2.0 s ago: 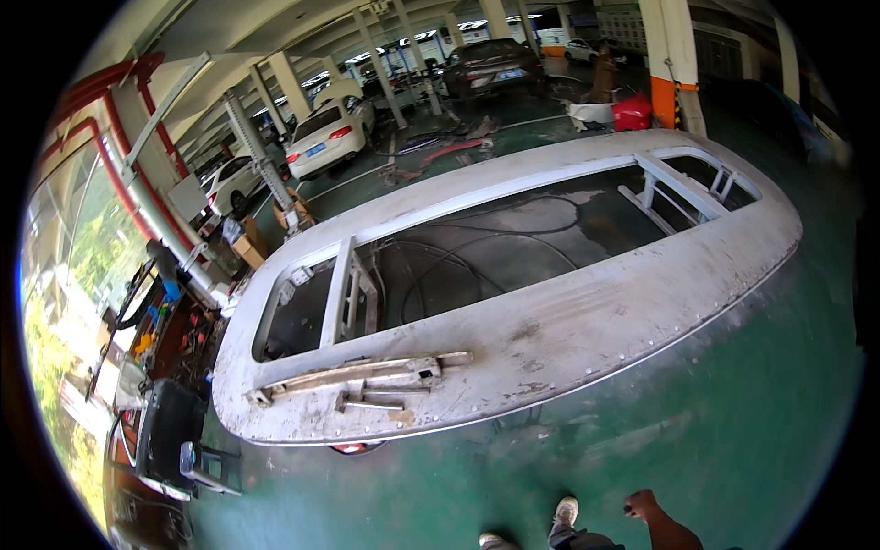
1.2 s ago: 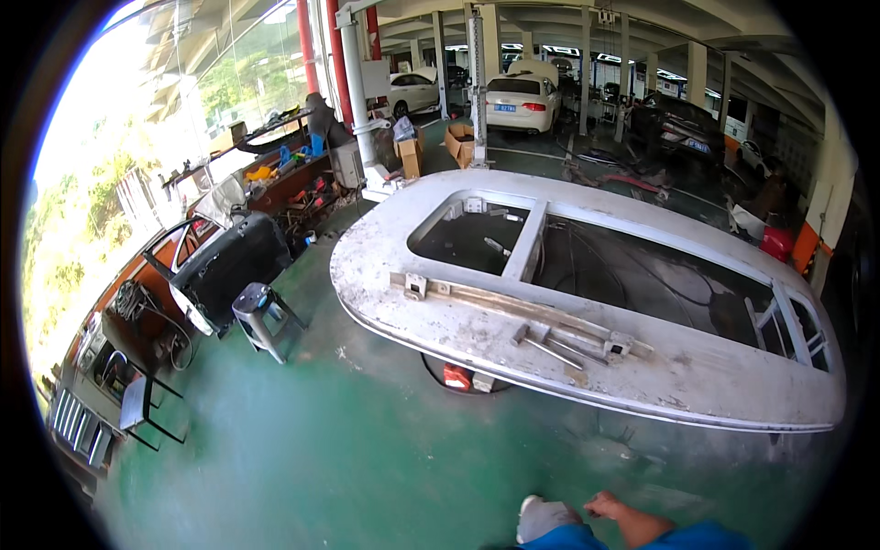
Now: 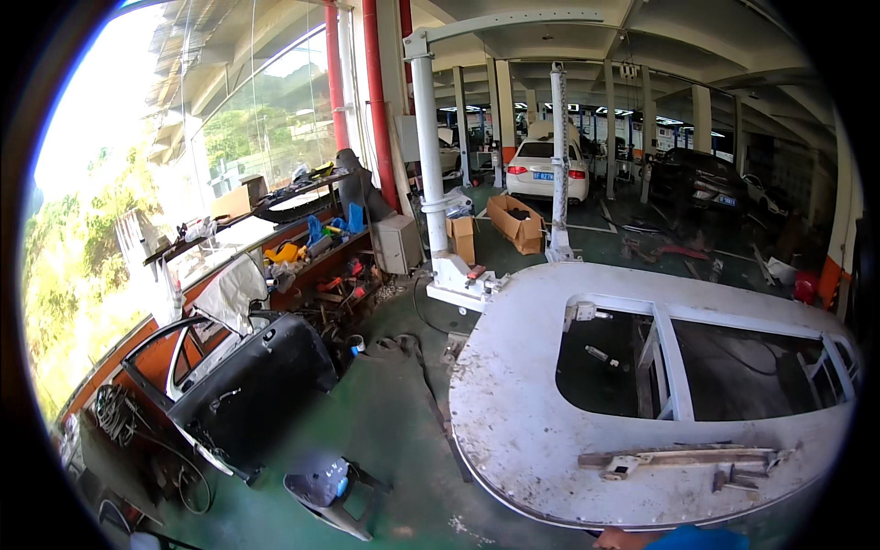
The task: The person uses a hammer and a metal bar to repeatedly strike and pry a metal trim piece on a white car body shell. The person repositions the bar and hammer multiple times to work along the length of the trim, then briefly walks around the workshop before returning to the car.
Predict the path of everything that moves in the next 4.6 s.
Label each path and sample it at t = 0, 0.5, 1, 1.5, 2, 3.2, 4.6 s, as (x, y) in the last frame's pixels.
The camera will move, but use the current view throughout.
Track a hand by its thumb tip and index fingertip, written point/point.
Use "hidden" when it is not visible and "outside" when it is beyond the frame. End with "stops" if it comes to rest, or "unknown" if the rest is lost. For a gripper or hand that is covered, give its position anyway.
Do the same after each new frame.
left hand: outside (314, 498)/(308, 499) (327, 470)/(324, 477) (299, 363)/(297, 367) (320, 346)/(319, 349) (375, 221)/(373, 220) (460, 187)/(461, 186)
right hand: (583, 542)/(591, 543) (482, 491)/(487, 496) (437, 381)/(445, 386) (420, 347)/(422, 350) (407, 303)/(410, 308) (412, 258)/(413, 261) (465, 266)/(466, 268)

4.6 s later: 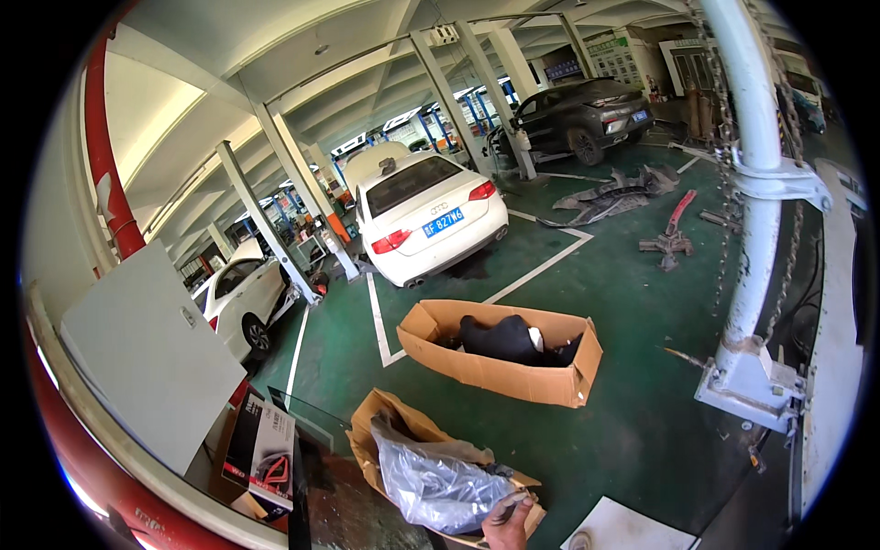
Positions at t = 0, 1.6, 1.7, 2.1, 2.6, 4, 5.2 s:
left hand: (529, 504)/(527, 497) (601, 264)/(596, 263) (601, 263)/(600, 265) (658, 269)/(664, 272) (724, 270)/(740, 265) (726, 428)/(729, 431) unknown
right hand: outside (704, 413)/(703, 417) (705, 451)/(706, 450) (677, 478)/(669, 486) (641, 513)/(631, 514) (582, 527)/(576, 524) unknown

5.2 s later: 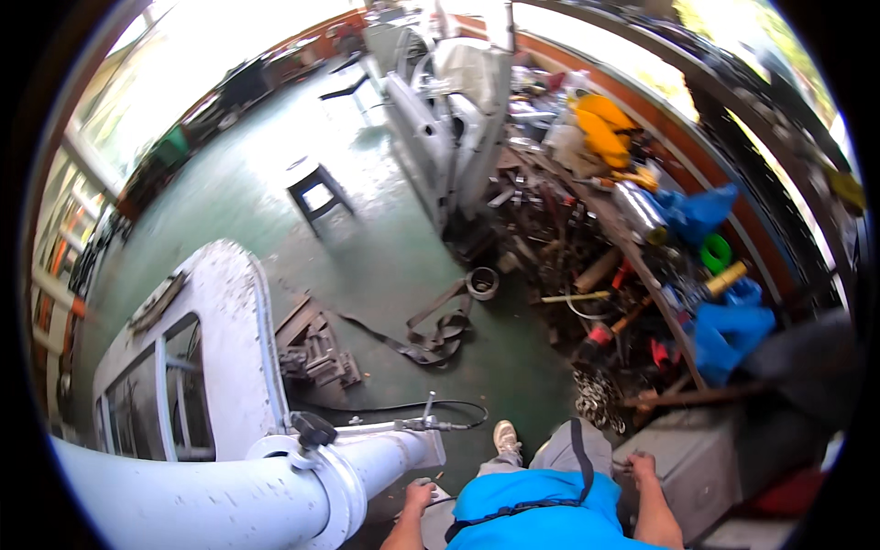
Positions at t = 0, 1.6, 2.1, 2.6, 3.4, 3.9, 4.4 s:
left hand: (432, 485)/(429, 481) (330, 331)/(331, 335) (303, 314)/(305, 316) (265, 276)/(268, 277) (228, 248)/(230, 248) (220, 249)/(224, 251) (193, 271)/(195, 273)
right hand: (628, 453)/(626, 454) (439, 220)/(441, 221) (302, 176)/(304, 178) (166, 140)/(163, 145) (200, 180)/(200, 181) (222, 193)/(224, 193) (193, 209)/(195, 210)

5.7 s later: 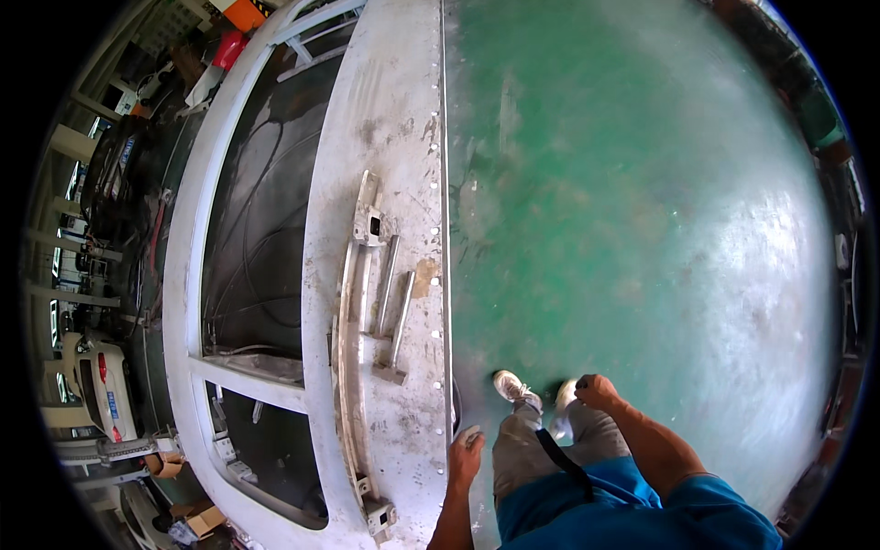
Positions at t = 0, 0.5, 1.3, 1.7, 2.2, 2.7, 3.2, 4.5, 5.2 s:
long-handled sledgehammer: hidden hidden (390, 315) (390, 315) (380, 313) (397, 313) (458, 334) (418, 447) (400, 450)
left hand: (482, 437)/(478, 430) (531, 386)/(526, 381) (474, 342)/(465, 333) (380, 357)/(374, 362) (377, 339)/(376, 342) (385, 337)/(387, 341) (474, 348)/(476, 353) (485, 484)/(485, 487) (480, 430)/(463, 426)
right hand: (577, 391)/(578, 388) (528, 327)/(529, 327) (446, 328)/(442, 328) (479, 275)/(477, 274) (495, 273)/(494, 273) (478, 282)/(476, 283) (560, 294)/(563, 294) (661, 320)/(659, 320) (672, 342)/(670, 341)

